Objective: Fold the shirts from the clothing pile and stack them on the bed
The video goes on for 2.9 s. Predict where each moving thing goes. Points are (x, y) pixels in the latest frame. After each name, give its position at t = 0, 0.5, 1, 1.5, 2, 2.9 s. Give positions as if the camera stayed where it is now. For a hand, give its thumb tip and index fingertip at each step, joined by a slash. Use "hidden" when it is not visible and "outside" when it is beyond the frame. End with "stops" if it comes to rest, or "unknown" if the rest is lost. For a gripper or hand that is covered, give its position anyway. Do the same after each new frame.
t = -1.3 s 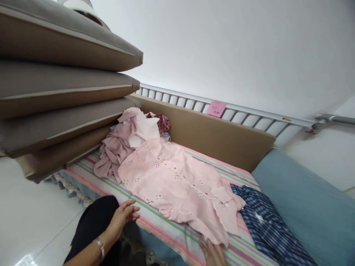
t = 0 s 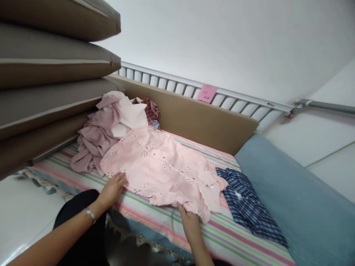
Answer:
left hand: (124, 185)/(128, 183) (126, 176)/(130, 175) (157, 254)/(161, 226) (154, 220)/(150, 230) (158, 225)/(152, 234) (161, 234)/(158, 227)
right hand: (178, 203)/(177, 214) (190, 208)/(181, 204) (184, 222)/(180, 212) (190, 238)/(184, 224) (168, 251)/(174, 226) (179, 237)/(173, 225)

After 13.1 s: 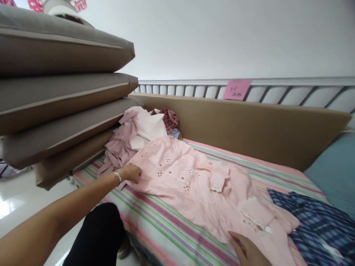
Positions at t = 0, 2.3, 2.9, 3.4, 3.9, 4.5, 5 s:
right hand: (231, 237)/(228, 235) outside (206, 226)/(209, 212) (206, 225)/(208, 211) (215, 225)/(214, 209) (233, 217)/(225, 211) (232, 217)/(225, 218)

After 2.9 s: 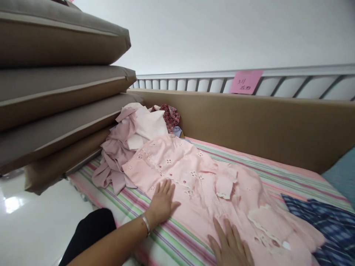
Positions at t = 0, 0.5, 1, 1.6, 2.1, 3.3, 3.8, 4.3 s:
left hand: (179, 202)/(174, 184) (146, 176)/(144, 165) (165, 173)/(167, 164) (225, 170)/(222, 171) (158, 154)/(157, 155) (137, 171)/(139, 173) (153, 182)/(157, 176) (168, 193)/(172, 182)
right hand: (211, 238)/(214, 221) (210, 237)/(213, 220) (222, 239)/(220, 220) (243, 231)/(233, 222) (242, 230)/(233, 231) (244, 260)/outside (243, 244)/(234, 241) (230, 249)/(224, 238)

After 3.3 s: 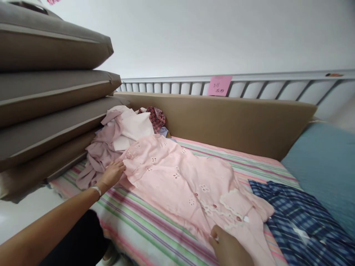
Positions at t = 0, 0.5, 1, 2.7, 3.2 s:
pink eyelet-embroidered shirt: (182, 185) (177, 185) (175, 183) (172, 182) hidden
left hand: (123, 171)/(125, 172) (139, 179)/(143, 174) (153, 189)/(157, 179) (166, 203)/(171, 188) (165, 199)/(171, 187)
right hand: (213, 235)/(213, 243) (210, 221)/(204, 221) (203, 229)/(199, 221) (226, 168)/(225, 169) unknown

